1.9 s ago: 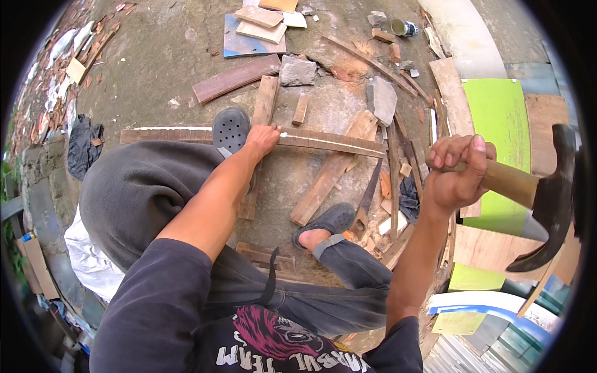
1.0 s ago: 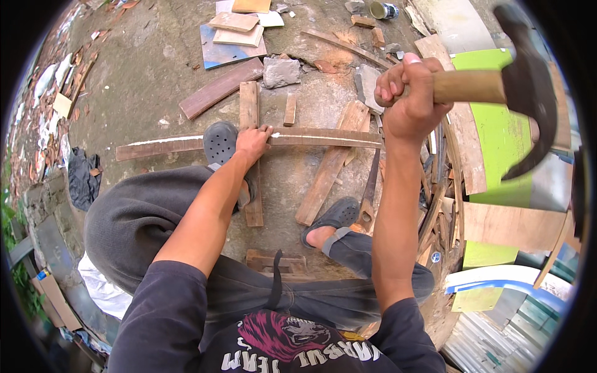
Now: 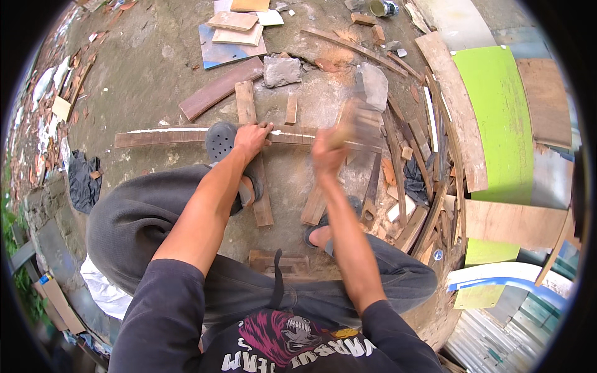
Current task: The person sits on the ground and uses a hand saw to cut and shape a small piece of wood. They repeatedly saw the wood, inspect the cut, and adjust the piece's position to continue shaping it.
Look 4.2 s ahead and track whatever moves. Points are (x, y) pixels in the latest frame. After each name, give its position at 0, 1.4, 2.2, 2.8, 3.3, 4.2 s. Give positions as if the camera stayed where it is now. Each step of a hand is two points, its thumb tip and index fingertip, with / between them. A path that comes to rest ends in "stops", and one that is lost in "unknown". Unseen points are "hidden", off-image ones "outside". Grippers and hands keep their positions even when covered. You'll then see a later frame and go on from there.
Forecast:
claw hammer with wooden handle: (347, 123) (349, 124) (367, 191) (366, 169) (352, 172) (352, 172)
hand saw with wooden handle: (372, 189) (372, 189) (372, 189) (372, 189) (376, 173) (368, 183)
longer wood batten with white stripe: (196, 136) (205, 123) (217, 126) (218, 129) (216, 143) (215, 146)
left hand: (266, 144)/(268, 125) (266, 139)/(267, 121) (271, 152)/(264, 116) (277, 153)/(275, 124) (271, 157)/(269, 140) (270, 164)/(266, 145)
right hand: (327, 122)/(322, 134) (334, 147)/(334, 159) (373, 203)/(375, 201) (365, 186)/(366, 186) (357, 182)/(360, 182) (357, 201)/(359, 210)

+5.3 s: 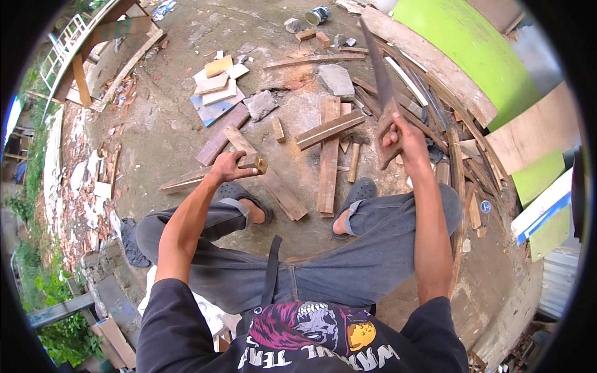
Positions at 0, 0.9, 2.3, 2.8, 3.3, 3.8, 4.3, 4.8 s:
hand saw with wooden handle: (383, 91) (336, 100) (269, 149) (273, 155) (281, 168) (281, 166) (272, 145) (279, 161)
longer wood batten with white stripe: (205, 174) (230, 182) (225, 195) stops
left hand: (256, 173)/(244, 158) (282, 166)/(261, 162) (272, 179)/(264, 169) (260, 157)/(258, 167) stops
right hand: (393, 112)/(392, 128) (351, 127)/(357, 147) (282, 184)/(289, 197) (287, 196)/(295, 210) (294, 213)/(302, 226) (290, 208)/(297, 224) (281, 185)/(287, 199) (288, 197)/(292, 210)

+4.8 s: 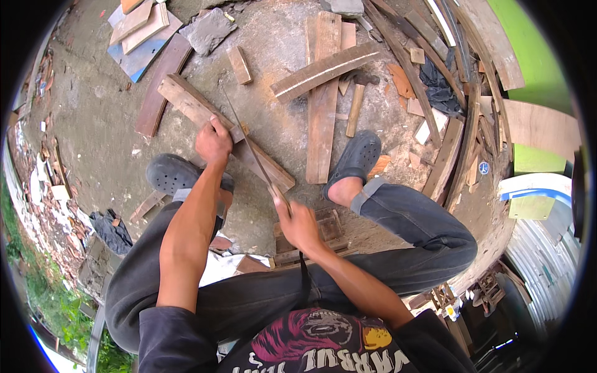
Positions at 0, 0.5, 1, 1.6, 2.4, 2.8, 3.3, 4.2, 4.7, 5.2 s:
hand saw with wooden handle: (255, 155) (249, 142) (242, 129) (250, 144) (256, 152) (259, 158) (243, 131) (234, 121) (264, 167) (248, 128)
right hand: (272, 188)/(278, 195) (271, 181)/(277, 191) (262, 173)/(269, 181) (270, 181)/(275, 192) (276, 193)/(285, 204) (277, 193)/(283, 198) (268, 172)/(275, 174) (267, 175)/(275, 186) (275, 193)/(280, 201) (265, 174)/(274, 191)

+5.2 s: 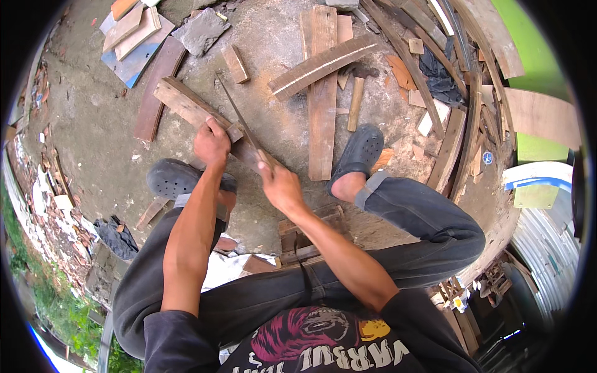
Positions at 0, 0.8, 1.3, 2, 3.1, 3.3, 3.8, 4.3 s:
hand saw with wooden handle: (245, 129) (314, 173) (251, 149) (248, 137) (382, 141) (398, 140) (415, 131) (440, 139)
longer wood batten with white stripe: (190, 179) (192, 163) (189, 166) (194, 168) (199, 153) hidden hidden hidden
shorter wood batten with white stripe: (323, 66) (323, 66) (323, 66) (323, 66) (323, 66) (319, 65) (323, 80) (194, 158)
left hand: (209, 117)/(213, 129) (230, 106)/(219, 111) (222, 121)/(205, 114) (225, 128)/(208, 120) (242, 108)/(222, 112) (268, 93)/(245, 81) (305, 99)/(279, 71) (211, 97)/(140, 83)
right hand: (266, 174)/(276, 191) (335, 213)/(342, 216) (273, 189)/(277, 198) (270, 175)/(275, 193) (414, 192)/(405, 207) (414, 177)/(405, 188) (426, 171)/(410, 182) (448, 179)/(423, 187)

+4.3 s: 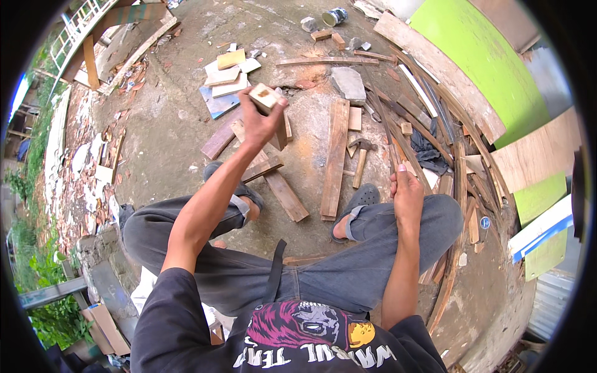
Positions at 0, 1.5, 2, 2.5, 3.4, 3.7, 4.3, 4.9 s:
hand saw with wooden handle: (389, 140) (375, 148) (331, 156) (335, 145) (288, 165) (281, 161) (284, 165) (278, 167)
shorter wood batten with white stripe: (271, 114) (266, 161) (263, 168) (259, 165) (258, 168) (259, 166) stops
left hand: (284, 101)/(260, 87) (285, 167)/(272, 148) (285, 169)/(273, 150) (271, 170)/(266, 151) (270, 150)/(266, 157) (268, 152)/(263, 159) (268, 153)/(263, 161) (264, 154)/(262, 162)
right hand: (402, 165)/(390, 181) (383, 174)/(376, 189) (346, 181)/(346, 196) (350, 180)/(351, 192) (299, 190)/(298, 203) (298, 194)/(300, 210) (298, 190)/(302, 191) (294, 192)/(297, 191)

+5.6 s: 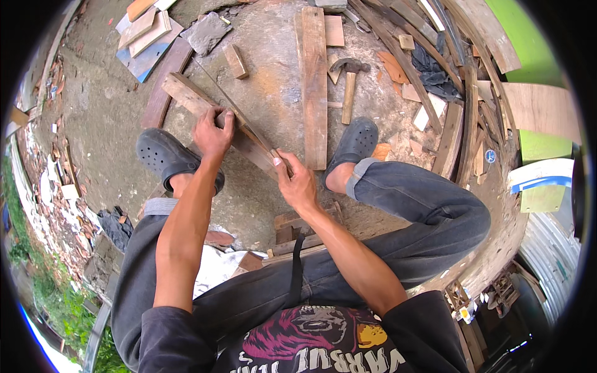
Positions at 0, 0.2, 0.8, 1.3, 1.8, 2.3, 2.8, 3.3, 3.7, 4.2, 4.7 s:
hand saw with wooden handle: (244, 121) (247, 129) (253, 142) (233, 130) (250, 135) (243, 132) (242, 127) (240, 121) (246, 134) (235, 129) (309, 148)
left hand: (228, 111)/(221, 110) (232, 116)/(221, 110) (226, 115)/(218, 111) (216, 114)/(214, 114) (227, 115)/(220, 114) (222, 113)/(218, 114) (222, 110)/(219, 113) (219, 108)/(217, 110) (219, 112)/(217, 111) (215, 111)/(216, 113) (241, 113)/(224, 106)
right hand: (277, 161)/(279, 153) (278, 168)/(280, 158) (285, 182)/(287, 172) (264, 170)/(266, 164) (282, 176)/(285, 169) (273, 174)/(276, 166) (271, 174)/(275, 170) (266, 166)/(270, 165) (273, 178)/(277, 177) (258, 160)/(261, 158) (328, 183)/(329, 161)

